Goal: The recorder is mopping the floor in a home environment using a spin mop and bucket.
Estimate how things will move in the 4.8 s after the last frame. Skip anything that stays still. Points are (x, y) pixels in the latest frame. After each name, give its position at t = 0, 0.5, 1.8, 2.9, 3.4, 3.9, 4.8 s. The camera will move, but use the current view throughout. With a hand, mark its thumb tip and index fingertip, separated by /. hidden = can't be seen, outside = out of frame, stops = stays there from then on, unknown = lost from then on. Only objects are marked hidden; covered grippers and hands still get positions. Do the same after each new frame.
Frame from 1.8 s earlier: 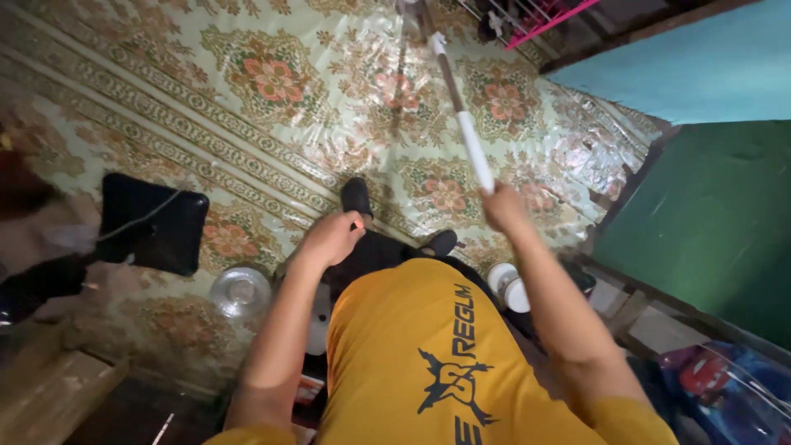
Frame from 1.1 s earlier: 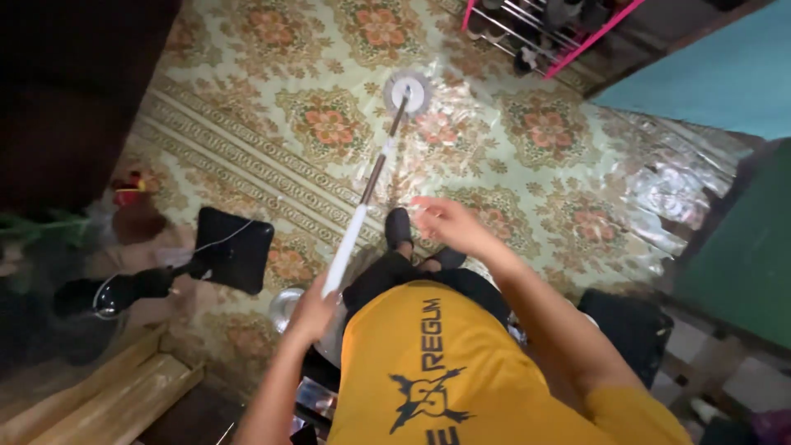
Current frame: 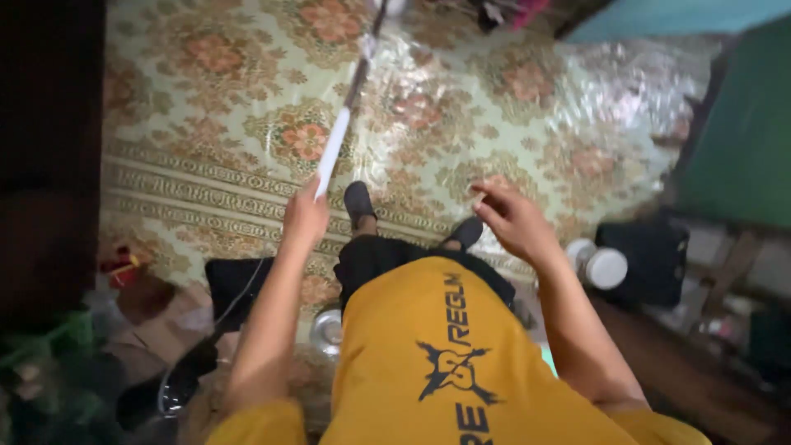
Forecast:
spin mop with white grip and round head: (355, 89) (344, 156) (348, 124) (427, 154) (435, 169) (357, 90) (285, 76)
left hand: (322, 191)/(317, 175) (328, 281)/(322, 264) (353, 226)/(349, 222) (431, 230)/(426, 220) (438, 233)/(434, 218) (394, 256)/(391, 244) (343, 237)/(342, 223)
right hand: (475, 208)/(472, 190) (459, 216)/(454, 196) (476, 199)/(477, 180) (493, 244)/(482, 221) (516, 242)/(515, 235) (423, 169)/(422, 165) (370, 143)/(372, 130)

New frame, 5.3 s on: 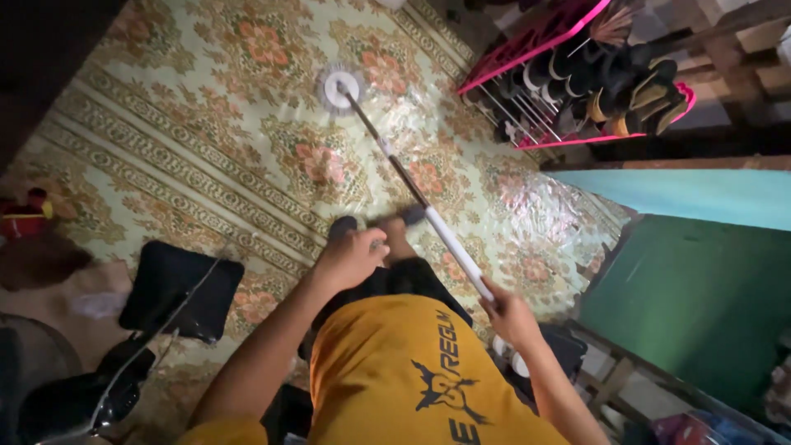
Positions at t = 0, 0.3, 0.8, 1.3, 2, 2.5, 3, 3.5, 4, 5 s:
spin mop with white grip and round head: (412, 185) (399, 168) outside (426, 163) (234, 28) (368, 219) (187, 110) (360, 255) (267, 203) (473, 318)
left hand: (387, 249)/(384, 237) (387, 227)/(381, 217) (319, 190)/(311, 181) (342, 120)/(336, 109) (241, 134)/(235, 115) (196, 239)/(195, 224) (191, 252)/(191, 238) (257, 287)/(253, 266) (261, 314)/(255, 292) (409, 320)/(405, 299)
right hand: (483, 301)/(485, 279) (463, 285)/(474, 260) (393, 78)/(395, 63) (548, 247)/(549, 232) (329, 114)/(336, 113) (470, 315)/(475, 294) (279, 208)/(292, 208) (465, 350)/(464, 325) (346, 283)/(348, 281) (520, 441)/outside

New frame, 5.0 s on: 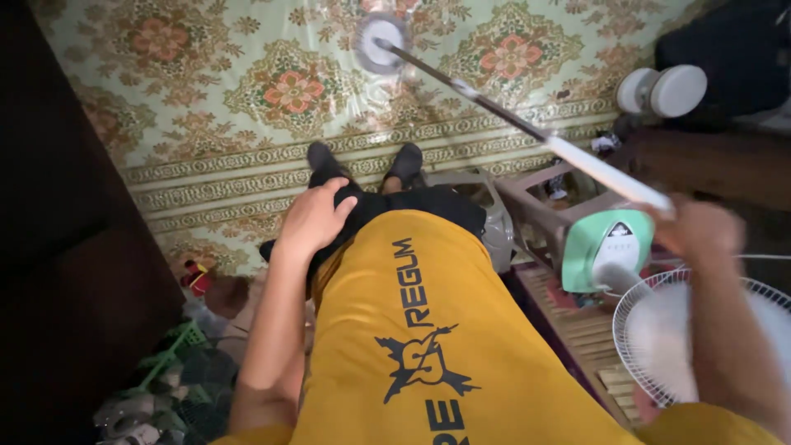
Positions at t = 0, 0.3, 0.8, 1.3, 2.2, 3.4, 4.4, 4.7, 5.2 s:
spin mop with white grip and round head: (509, 117) (360, 27) outside (580, 0) outside (379, 7) (146, 56) (114, 81) (456, 57)
left hand: (353, 199)/(344, 180) (346, 187)/(335, 169) (366, 65)/(356, 51) outside (441, 62)/(436, 60) (402, 159)/(394, 153) (286, 225)/(284, 216) (291, 238)/(287, 229) (353, 179)/(348, 171)
right hand: (641, 209)/(676, 208) (455, 125)/(462, 116) (595, 94)/(597, 80) (692, 136)/(716, 128) outside outside (273, 59)/(283, 40) (208, 94)/(206, 84) (661, 56)/(664, 25)

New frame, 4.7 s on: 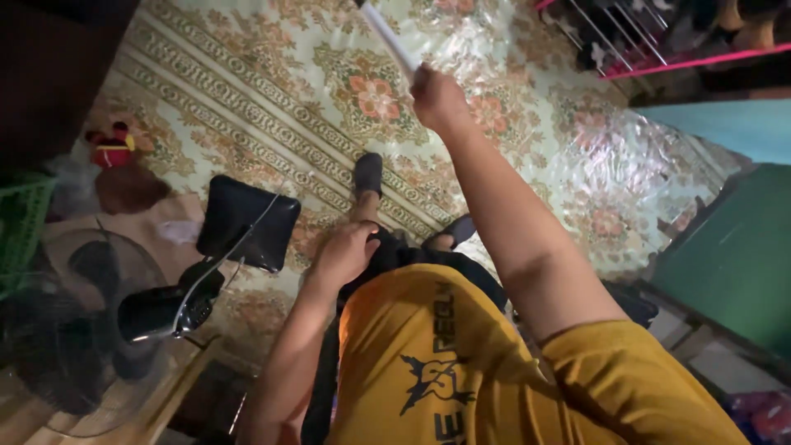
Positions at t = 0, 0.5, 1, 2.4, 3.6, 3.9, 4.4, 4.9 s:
spin mop with white grip and round head: (366, 7) (539, 207) (465, 130) (442, 153) (432, 189) (332, 96) (492, 173) (463, 87)
left hand: (377, 241)/(374, 230) (470, 245)/(465, 233) (424, 234)/(421, 222) (405, 230)/(399, 222) (426, 230)/(424, 216) (371, 234)/(368, 224) (462, 225)/(459, 213) (472, 220)/(474, 203)
right hand: (419, 89)/(419, 79) (653, 317)/(661, 301) (572, 223)/(575, 207) (573, 245)/(568, 226) (538, 281)/(546, 279) (420, 168)/(421, 166) (565, 282)/(566, 273) (498, 193)/(504, 205)

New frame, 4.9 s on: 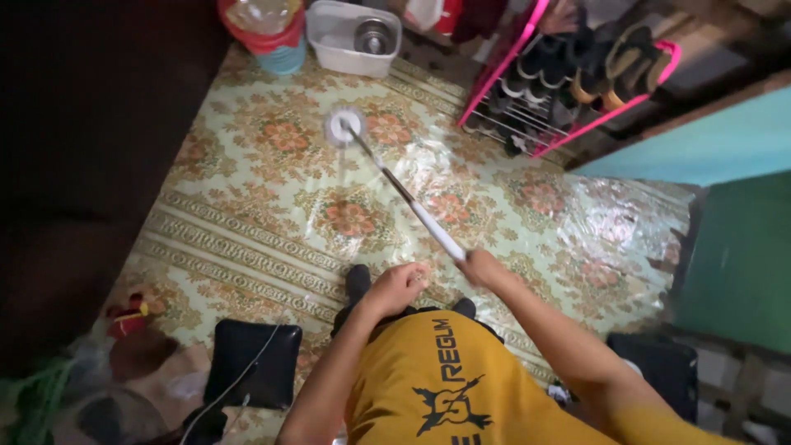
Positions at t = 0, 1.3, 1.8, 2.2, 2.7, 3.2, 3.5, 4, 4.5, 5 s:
spin mop with white grip and round head: (399, 188) (360, 207) (391, 208) (405, 205) (436, 135) (390, 274) (434, 181) (436, 177) (434, 223) (530, 234)
left hand: (426, 284)/(426, 270) (335, 311)/(325, 290) (356, 313)/(347, 292) (367, 301)/(359, 285) (407, 207)/(398, 193) (340, 413)/(333, 384) (391, 266)/(382, 250) (386, 263)/(380, 240) (370, 314)/(366, 294) (501, 308)/(496, 311)
right hand: (455, 261)/(466, 271) (467, 257)/(461, 246) (501, 259)/(496, 248) (518, 270)/(512, 260) (553, 288)/(550, 273) (499, 261)/(493, 247) (530, 283)/(525, 267) (503, 303)/(502, 292) (473, 276)/(472, 263) (526, 345)/(530, 323)

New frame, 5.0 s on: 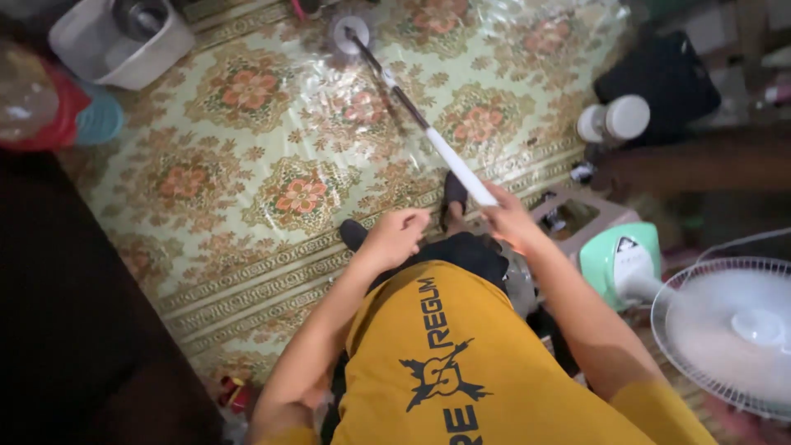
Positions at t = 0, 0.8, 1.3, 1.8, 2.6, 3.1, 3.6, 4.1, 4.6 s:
spin mop with white grip and round head: (412, 109) (540, 90) (559, 20) (571, 24) outside (747, 103) outside outside outside
left hand: (426, 216)/(429, 216) (505, 185)/(495, 179) (528, 168)/(515, 165) (557, 51)/(546, 53) (580, 30)/(561, 33) (677, 50)/(656, 46) (657, 59)/(632, 57) (681, 48)/(657, 46) (711, 34)/(683, 30)
right hand: (482, 212)/(476, 186) (603, 187)/(599, 168) (599, 120)/(591, 105) (667, 133)/(657, 114) (695, 53)/(693, 31) outside (746, 23)/(744, 8) outside outside

